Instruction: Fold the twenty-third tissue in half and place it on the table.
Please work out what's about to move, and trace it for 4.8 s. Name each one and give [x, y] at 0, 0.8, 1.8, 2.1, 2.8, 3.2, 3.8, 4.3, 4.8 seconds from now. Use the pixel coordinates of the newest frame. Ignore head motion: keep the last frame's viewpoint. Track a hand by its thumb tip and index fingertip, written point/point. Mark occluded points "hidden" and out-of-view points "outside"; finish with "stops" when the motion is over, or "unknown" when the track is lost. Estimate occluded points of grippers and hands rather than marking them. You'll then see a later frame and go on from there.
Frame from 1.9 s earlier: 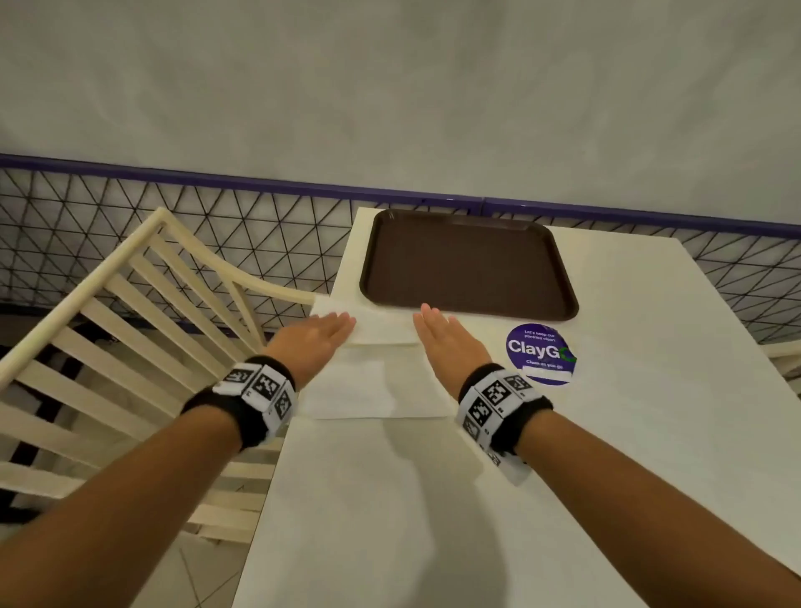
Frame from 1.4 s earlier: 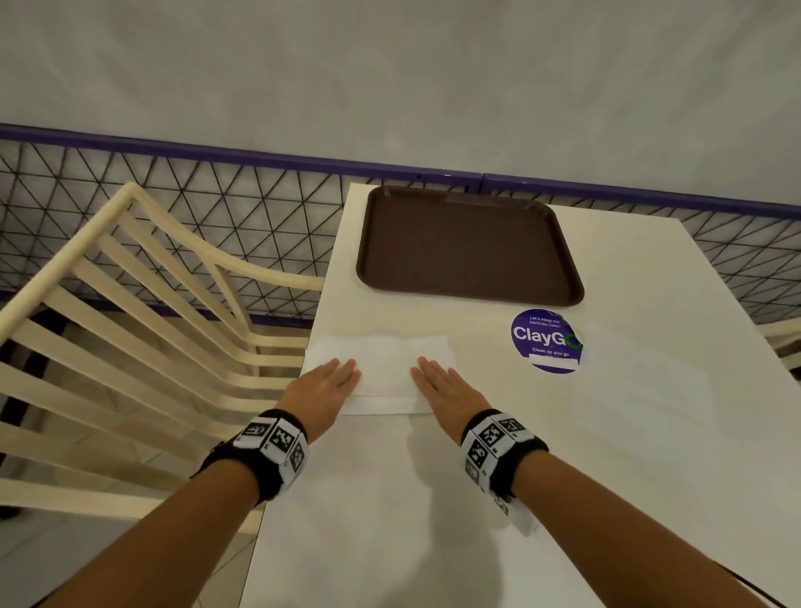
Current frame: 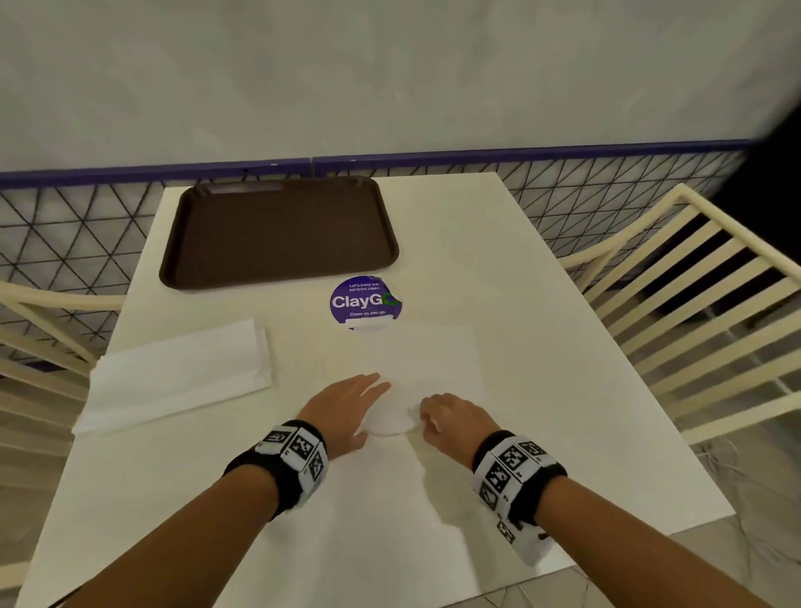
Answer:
white paper tissue: [419, 374] [408, 378] [406, 371] [412, 370] [410, 368] [406, 369] stops
left hand: [373, 424]/[390, 373] [354, 378]/[348, 396] [353, 366]/[340, 352] [379, 395]/[391, 371] [403, 383]/[389, 352] [399, 384]/[388, 354] [375, 432]/[359, 440] [381, 405]/[387, 365] [379, 420]/[378, 399]
right hand: [427, 426]/[425, 418] [457, 375]/[464, 385] [447, 362]/[470, 357] [445, 361]/[469, 358] [410, 410]/[405, 384] [468, 403]/[461, 382] [466, 391]/[469, 393] [446, 396]/[451, 377] [447, 385]/[445, 386]

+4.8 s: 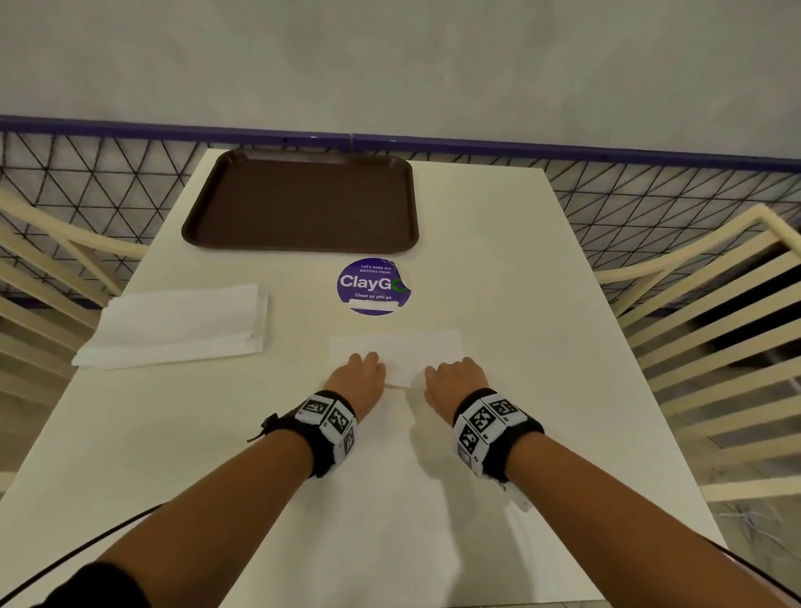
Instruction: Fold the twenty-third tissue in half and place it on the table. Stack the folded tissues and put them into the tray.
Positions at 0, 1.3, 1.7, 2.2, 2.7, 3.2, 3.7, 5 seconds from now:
white paper tissue: [396, 357] [177, 311] [177, 325] [161, 323] [179, 323] hidden hidden hidden
stack of folded white tissues: [176, 328] [176, 328] [176, 328] [176, 328] [178, 326] [128, 287] [227, 303] [338, 289]
left hand: [360, 405]/[365, 384] [113, 345]/[149, 319] [123, 372]/[132, 364] [135, 357]/[148, 317] [135, 336]/[157, 328] [130, 304]/[113, 313] [215, 290]/[225, 280] [312, 318]/[302, 278]
right hand: [437, 382]/[435, 383] [235, 320]/[213, 301] [233, 338]/[216, 321] [176, 338]/[192, 300] [183, 345]/[193, 322] [173, 292]/[187, 293] [236, 272]/[262, 259] [327, 303]/[343, 277]

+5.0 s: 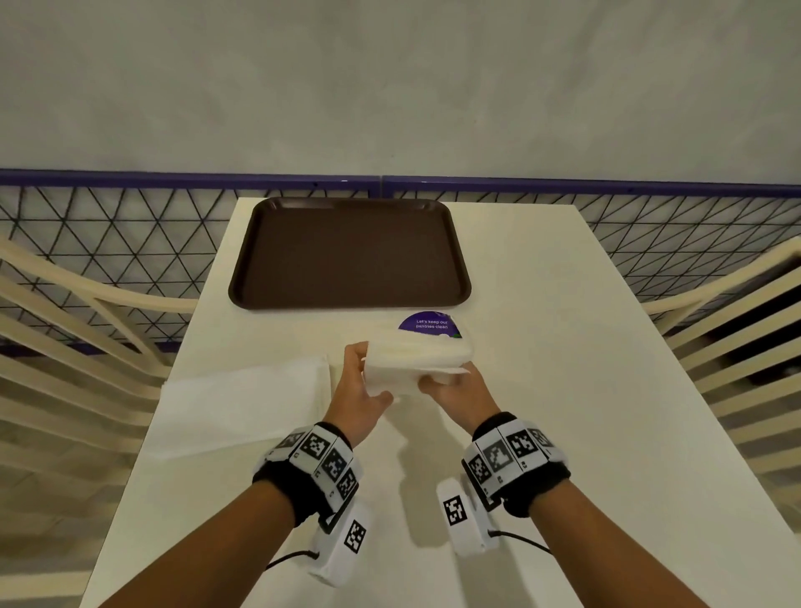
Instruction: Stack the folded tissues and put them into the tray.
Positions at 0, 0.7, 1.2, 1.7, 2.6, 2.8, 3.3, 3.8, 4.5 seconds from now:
stack of folded white tissues: [416, 361] [344, 246] [327, 235] [330, 254] [438, 316] [447, 345] [448, 349] [444, 343] [386, 254]
left hand: [390, 393]/[381, 353] [322, 245]/[321, 239] [305, 255]/[305, 242] [313, 269]/[315, 271] [394, 329]/[398, 310] [413, 361]/[410, 338] [415, 357]/[415, 314] [407, 355]/[408, 333] [368, 257]/[367, 258]
right hand: [410, 380]/[418, 346] [360, 243]/[366, 241] [351, 247]/[347, 258] [355, 258]/[348, 272] [476, 317]/[484, 295] [482, 359]/[490, 329] [496, 362]/[486, 331] [483, 354]/[483, 340] [407, 289]/[405, 285]

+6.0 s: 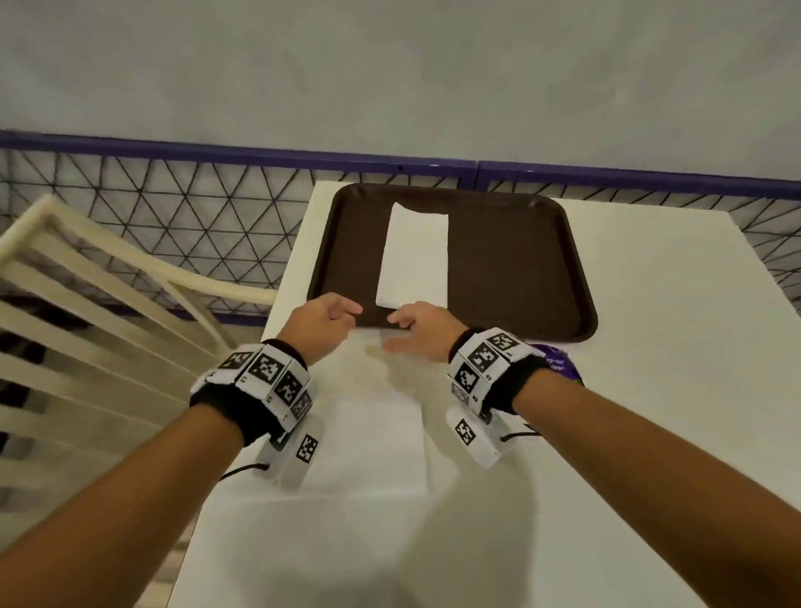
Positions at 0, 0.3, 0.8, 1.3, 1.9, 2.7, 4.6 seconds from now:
stack of folded white tissues: [350, 448] [350, 448] [312, 438] [370, 431] [362, 442] [371, 397] [466, 405]
left hand: [353, 316]/[362, 311] [314, 429]/[307, 456] [291, 466]/[244, 405] [315, 468]/[310, 440] [320, 494]/[316, 431] [319, 416]/[310, 403] [448, 435]/[467, 404]
right hand: [381, 346]/[389, 320] [330, 465]/[342, 383] [361, 454]/[350, 416] [447, 453]/[454, 388] [414, 469]/[416, 413] [420, 413]/[424, 402] [479, 416]/[474, 407]

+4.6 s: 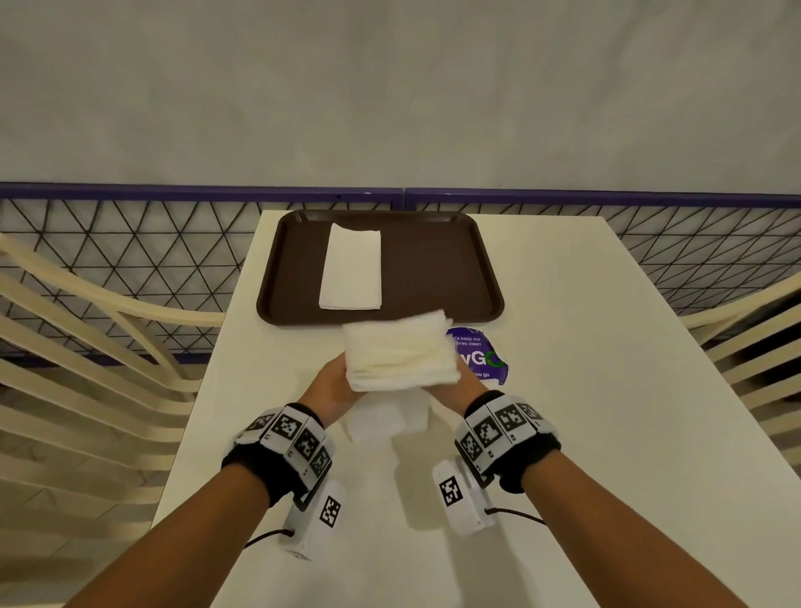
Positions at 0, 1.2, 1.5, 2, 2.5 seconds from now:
stack of folded white tissues: [398, 370] [416, 265] stops
left hand: [380, 388]/[388, 353] [394, 257]/[393, 258] [396, 259]/[390, 250] [418, 312]/[409, 272] [413, 300]/[404, 274]
right hand: [405, 372]/[402, 368] [437, 258]/[439, 256] [437, 267]/[434, 277] [443, 290]/[452, 291] [443, 290]/[446, 294]

